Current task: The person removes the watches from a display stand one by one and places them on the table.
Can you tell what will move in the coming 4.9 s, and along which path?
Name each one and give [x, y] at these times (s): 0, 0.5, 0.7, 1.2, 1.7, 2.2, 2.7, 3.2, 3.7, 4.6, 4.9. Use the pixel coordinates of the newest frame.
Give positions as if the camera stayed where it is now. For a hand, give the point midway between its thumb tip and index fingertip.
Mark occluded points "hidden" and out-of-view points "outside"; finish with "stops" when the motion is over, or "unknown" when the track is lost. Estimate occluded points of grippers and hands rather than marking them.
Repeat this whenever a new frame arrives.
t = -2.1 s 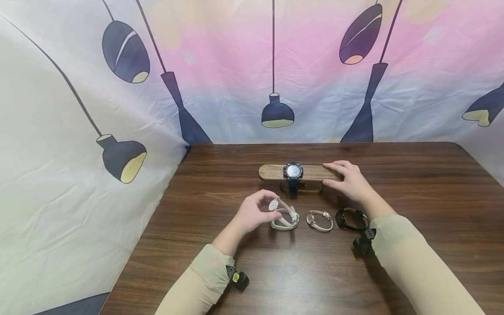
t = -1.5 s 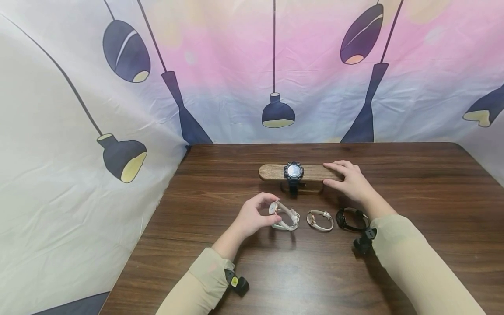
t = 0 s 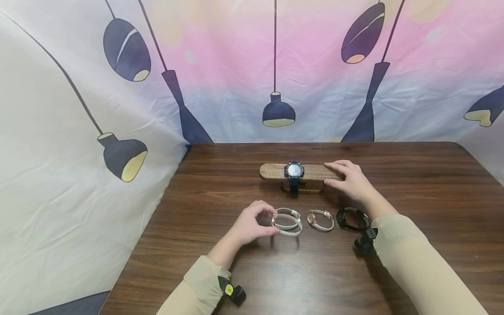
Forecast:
white-faced watch with light gray strap: [287, 225] [287, 228] [287, 229] [287, 233] [286, 237] [285, 241] stops
left hand: [272, 224] [271, 229] [271, 231] [271, 235] [269, 239] [270, 241] [270, 242] [268, 231] [266, 208] [268, 184] [272, 179]

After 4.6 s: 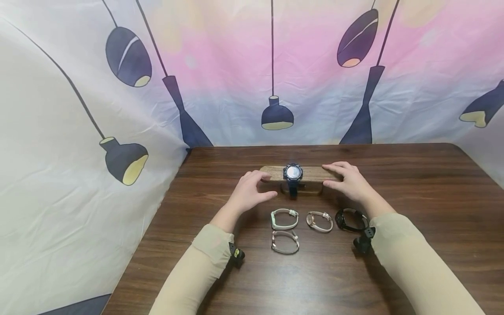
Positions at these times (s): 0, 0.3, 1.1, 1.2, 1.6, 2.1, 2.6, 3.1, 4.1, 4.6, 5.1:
left hand: [267, 185] [271, 181] [280, 175] [281, 175] [283, 175] [285, 174] [288, 176] [290, 175] [289, 175] [286, 174] [283, 176]

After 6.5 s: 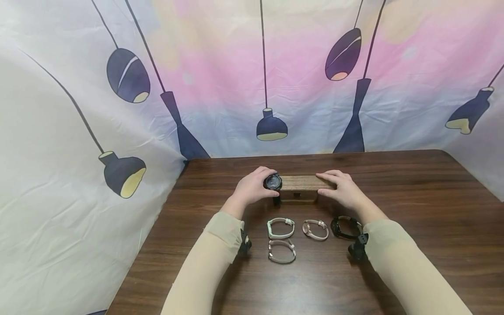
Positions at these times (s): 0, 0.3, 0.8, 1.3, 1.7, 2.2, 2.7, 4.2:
chunky black sports watch: [273, 186] [270, 185] [265, 186] [264, 186] [264, 186] [260, 187] [258, 187] [253, 193]
left hand: [271, 183] [268, 183] [263, 182] [262, 183] [261, 183] [257, 183] [254, 185] [248, 190]

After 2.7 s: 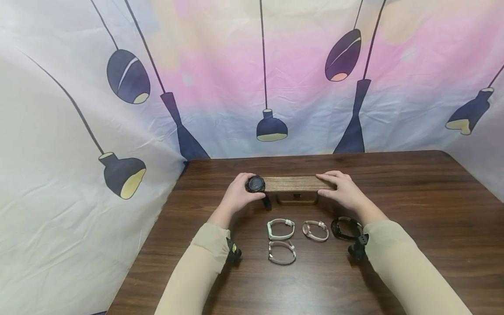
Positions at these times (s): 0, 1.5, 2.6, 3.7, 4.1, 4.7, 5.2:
chunky black sports watch: [257, 188] [253, 194] [252, 198] [265, 204] [272, 208] [278, 210] [281, 213]
left hand: [254, 185] [248, 191] [246, 196] [256, 199] [261, 203] [267, 207] [269, 209]

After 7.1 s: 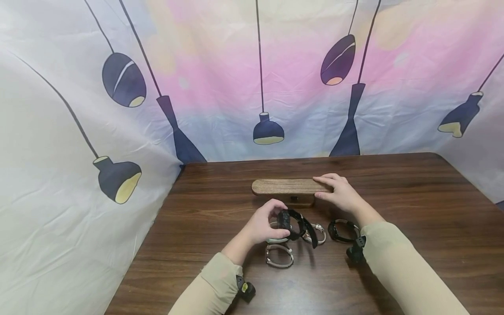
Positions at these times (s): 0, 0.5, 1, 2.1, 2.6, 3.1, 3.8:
chunky black sports watch: [295, 226] [301, 232] [307, 240] [311, 249] [313, 251] [315, 254] hidden
left hand: [282, 222] [288, 229] [292, 236] [298, 247] [300, 249] [301, 252] unknown

